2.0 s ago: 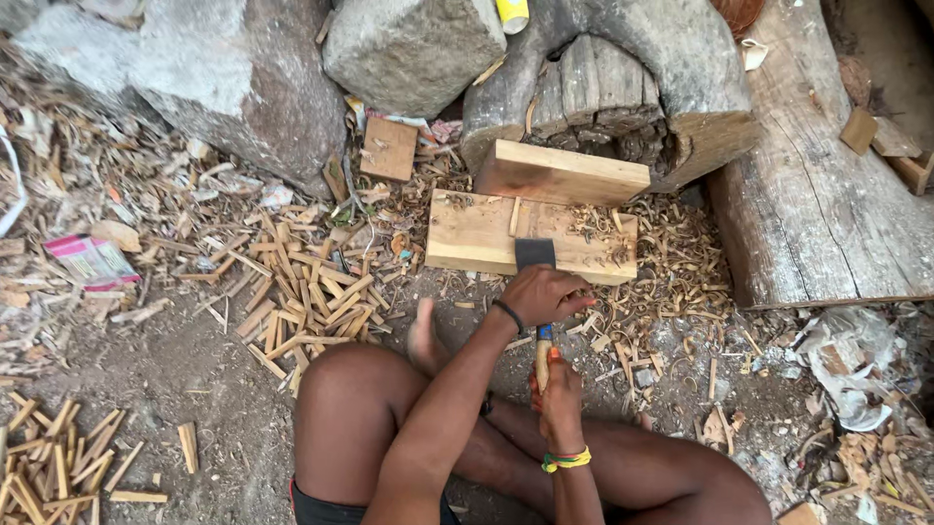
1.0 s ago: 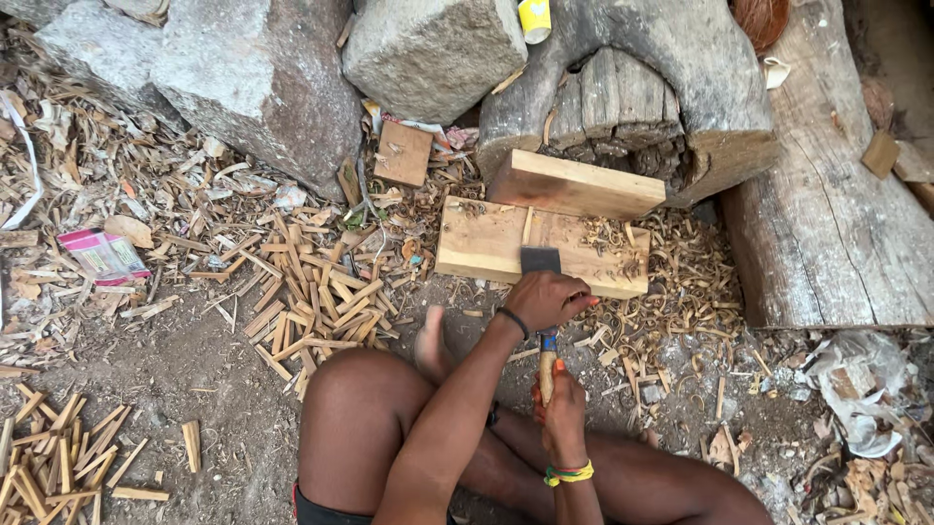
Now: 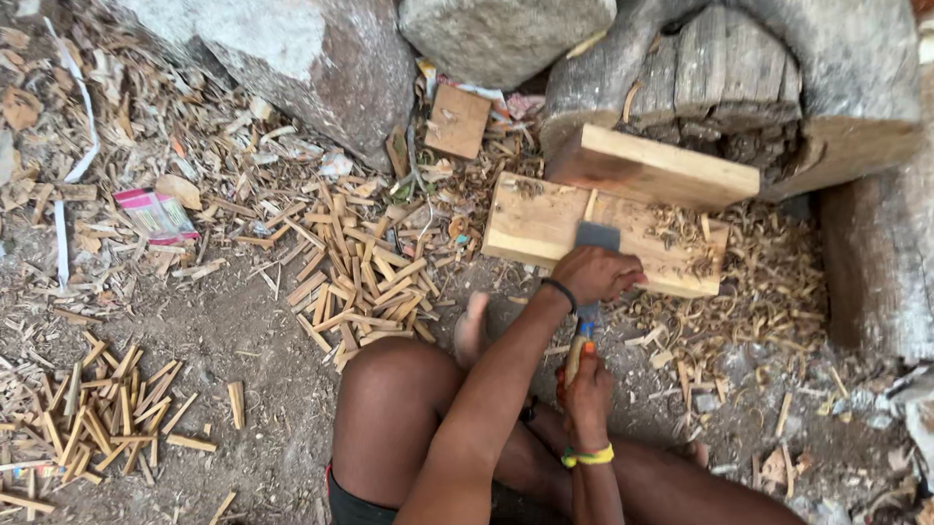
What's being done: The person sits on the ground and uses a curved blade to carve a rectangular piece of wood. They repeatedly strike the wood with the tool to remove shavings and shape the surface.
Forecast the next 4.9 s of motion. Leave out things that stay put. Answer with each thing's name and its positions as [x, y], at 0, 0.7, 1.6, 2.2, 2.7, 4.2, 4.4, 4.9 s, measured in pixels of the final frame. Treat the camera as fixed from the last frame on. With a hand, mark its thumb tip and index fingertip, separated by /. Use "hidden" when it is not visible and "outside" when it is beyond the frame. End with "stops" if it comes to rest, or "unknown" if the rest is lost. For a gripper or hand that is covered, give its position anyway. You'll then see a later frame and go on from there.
wide-bladed chisel with wooden handle: [587, 314] [597, 305] [614, 348] [623, 352] [622, 350] [598, 301] [601, 301] [631, 337]
small wooden peg: [590, 206] [590, 206] [601, 236] stops
left hand: [642, 278]/[637, 279] [631, 285]/[624, 276] [597, 276]/[597, 244] [587, 258]/[586, 209] [634, 289]/[626, 227] [652, 280]/[638, 274] [654, 275]/[640, 268] [685, 352]/[662, 339]
right hand: [592, 346]/[567, 363] [609, 331]/[580, 340] [612, 387]/[594, 395] [623, 393]/[604, 398] [631, 391]/[604, 396] [600, 336]/[575, 355] [606, 332]/[579, 346] [645, 370]/[613, 383]

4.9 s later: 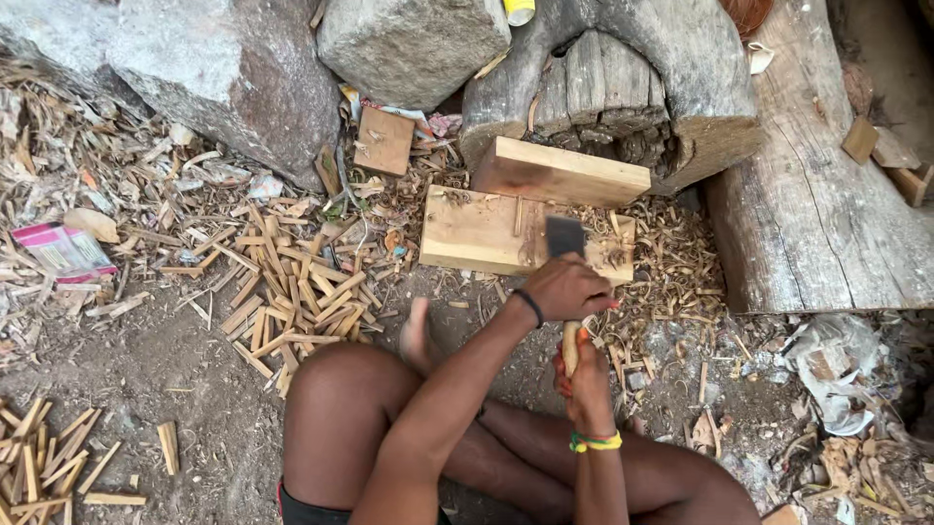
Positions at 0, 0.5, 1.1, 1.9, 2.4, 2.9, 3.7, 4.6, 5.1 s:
wide-bladed chisel with wooden handle: [571, 303] [560, 312] [557, 315] [554, 314] [549, 315] [543, 282] [616, 291] [603, 298] [576, 309]
small wooden peg: [518, 216] [518, 216] [518, 216] [518, 216] [518, 216] [518, 216] hidden [535, 202] [555, 248]
left hand: [617, 307]/[597, 301] [603, 306]/[589, 299] [602, 300]/[579, 298] [599, 293]/[578, 293] [594, 288]/[577, 292] [588, 254]/[573, 259] [562, 238]/[552, 208] [532, 225]/[515, 202] [523, 239]/[526, 237]
right hand: [587, 332]/[561, 349] [580, 342]/[559, 361] [577, 345]/[555, 364] [572, 347]/[551, 364] [567, 348]/[548, 367] [554, 314]/[534, 331] [612, 331]/[584, 338] [603, 335]/[575, 343] [576, 336]/[552, 347]

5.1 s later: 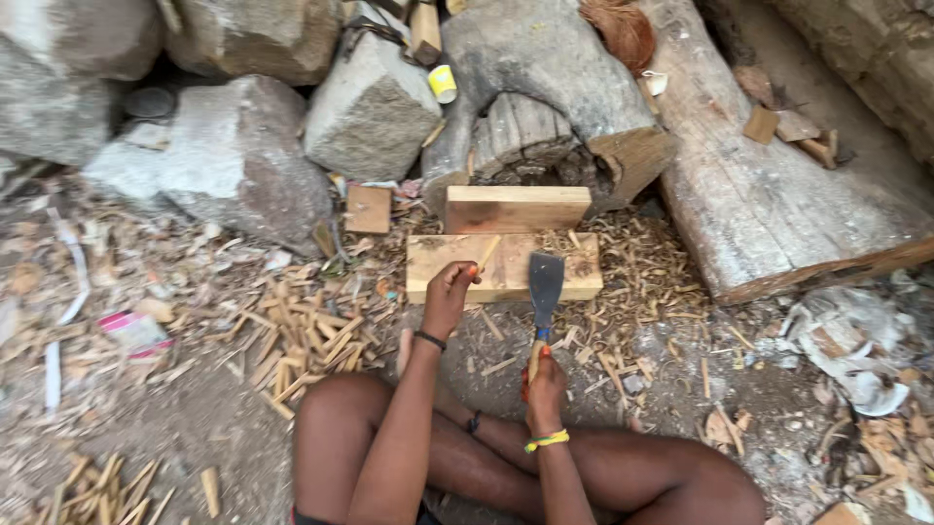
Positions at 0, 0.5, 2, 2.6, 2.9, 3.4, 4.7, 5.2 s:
wide-bladed chisel with wooden handle: [543, 321] [514, 322] [519, 295] [516, 296] [511, 299] [522, 315] [514, 315] [512, 310]
small wooden peg: [486, 258] [452, 323] hidden hidden hidden hidden hidden hidden
small wooden stick: hidden hidden hidden hidden [247, 319] [370, 289] [453, 250] [460, 246]
left hand: [470, 261]/[476, 261] [440, 330]/[445, 319] outside [257, 324]/[247, 320] [248, 327]/[239, 320] [357, 299]/[351, 285] [454, 266]/[443, 243] [460, 264]/[444, 244]
right hand: [548, 345]/[530, 361] [524, 352]/[529, 361] [531, 320]/[518, 334] [527, 318]/[514, 334] [522, 324]/[510, 339] [527, 344]/[512, 360] [513, 345]/[505, 360] [510, 338]/[504, 351]

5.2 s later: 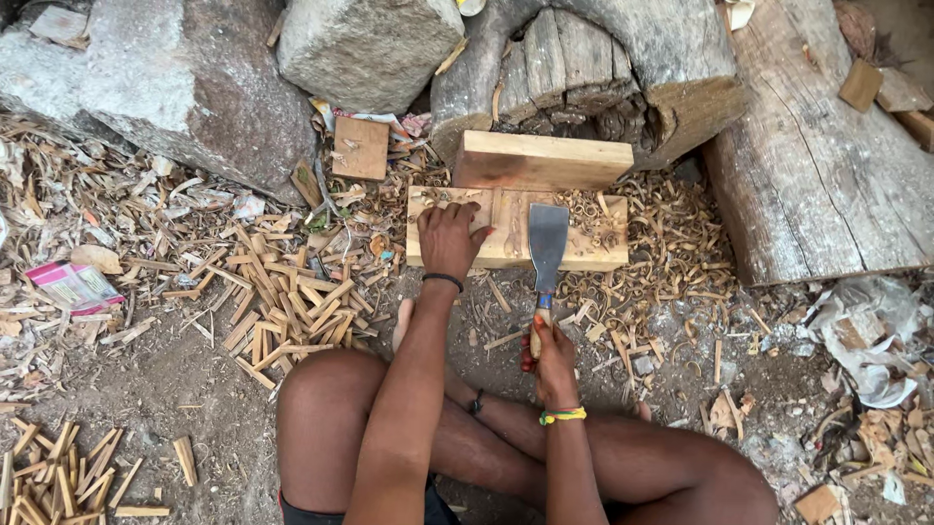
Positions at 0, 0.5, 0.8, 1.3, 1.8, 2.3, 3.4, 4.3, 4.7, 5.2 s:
wide-bladed chisel with wooden handle: [544, 286] [528, 313] [527, 310] [524, 309] [519, 282] [513, 263] [531, 306] [522, 295] [523, 271] [512, 264]
left hand: [491, 231]/[475, 205] [574, 307]/[573, 260] [577, 300]/[558, 292] [570, 282]/[559, 276] [568, 247]/[559, 248] [567, 231]/[557, 229] [578, 284]/[564, 284] [569, 264]/[562, 262] [567, 240]/[551, 245] [562, 236]/[550, 236]
right hand: [540, 318]/[531, 329] [548, 344]/[526, 356] [547, 341]/[526, 358] [541, 343]/[522, 364] [532, 310]/[512, 334] [524, 289]/[502, 309] [553, 335]/[533, 356] [536, 322]/[518, 347] [532, 296]/[514, 321] [522, 282]/[501, 306]

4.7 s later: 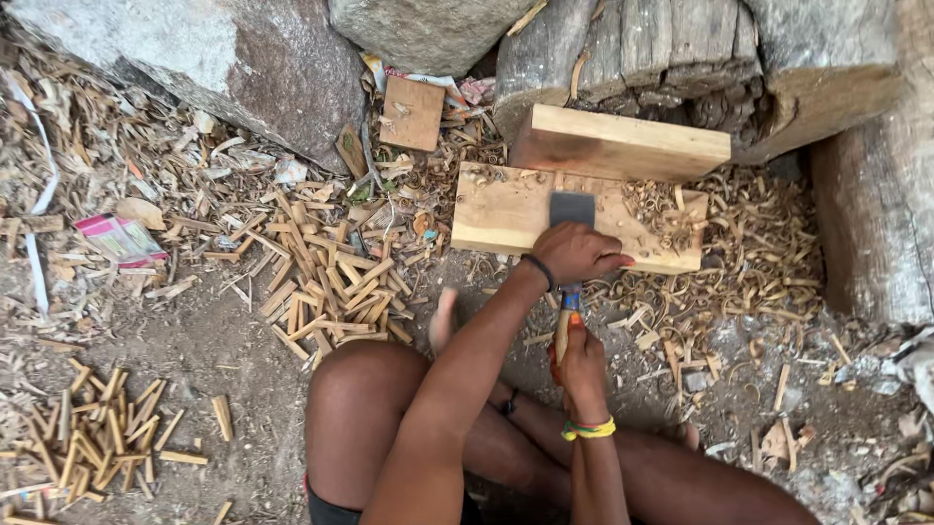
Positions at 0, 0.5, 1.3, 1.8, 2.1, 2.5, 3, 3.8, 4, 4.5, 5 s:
wide-bladed chisel with wooden handle: [571, 287] [558, 276] [583, 322] [583, 318] [586, 328] [573, 332] [568, 332] [557, 319] [559, 299] [562, 283] [588, 330]
small wooden stick: [558, 184] [554, 191] [549, 205] [545, 200] stops
left hand: [627, 262]/[606, 262] [621, 255]/[605, 249] [551, 254]/[548, 219] [546, 237]/[535, 216] [562, 250]/[541, 193] [637, 340]/[629, 310] [629, 324]/[607, 312] [621, 298]/[608, 288] [626, 279]/[611, 272] [631, 273]/[602, 265] [652, 329]/[631, 314]
right hand: [576, 317]/[552, 339] [566, 299]/[539, 321] [584, 358]/[565, 373] [580, 358]/[566, 366] [598, 368]/[571, 374] [590, 372]/[563, 381] [587, 370]/[561, 379] [566, 357]/[543, 375] [564, 335]/[541, 350] [572, 317]/[546, 333] [603, 366]/[572, 380]

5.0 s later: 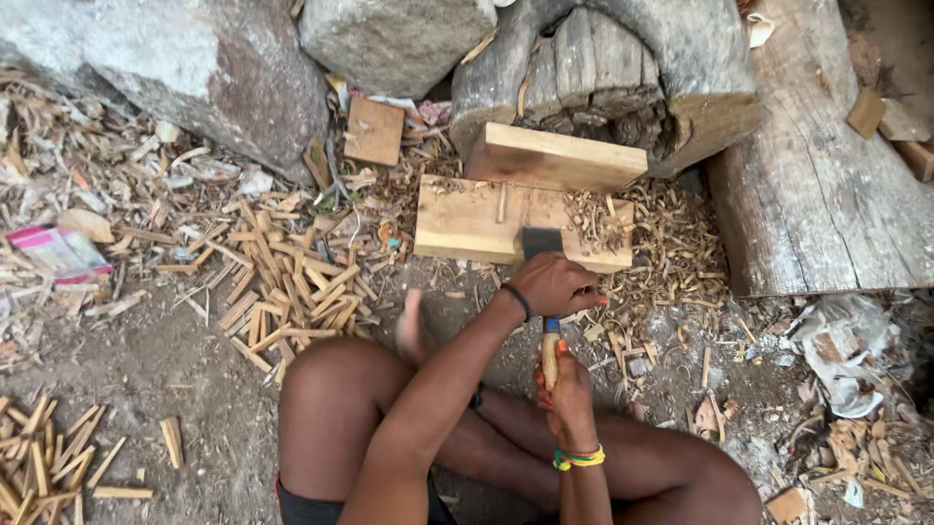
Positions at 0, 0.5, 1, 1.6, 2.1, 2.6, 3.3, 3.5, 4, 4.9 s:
wide-bladed chisel with wooden handle: [550, 312] [536, 308] [535, 310] [532, 310] [526, 293] [519, 276] [564, 280] [559, 300] [548, 311] [547, 304]
left hand: [604, 302]/[585, 293] [586, 290]/[572, 282] [585, 286]/[570, 277] [577, 276]/[563, 274] [574, 259]/[560, 259] [566, 242]/[551, 244] [520, 236]/[510, 223] [505, 240]/[496, 213] [497, 237]/[490, 216] [499, 235]/[492, 218]
right hand: [566, 344]/[541, 361] [556, 339]/[535, 359] [552, 340]/[532, 362] [539, 341]/[525, 361] [535, 326]/[516, 344] [528, 299]/[508, 321] [569, 313]/[539, 326] [566, 334]/[542, 348] [552, 346]/[536, 360] [546, 339]/[537, 349]

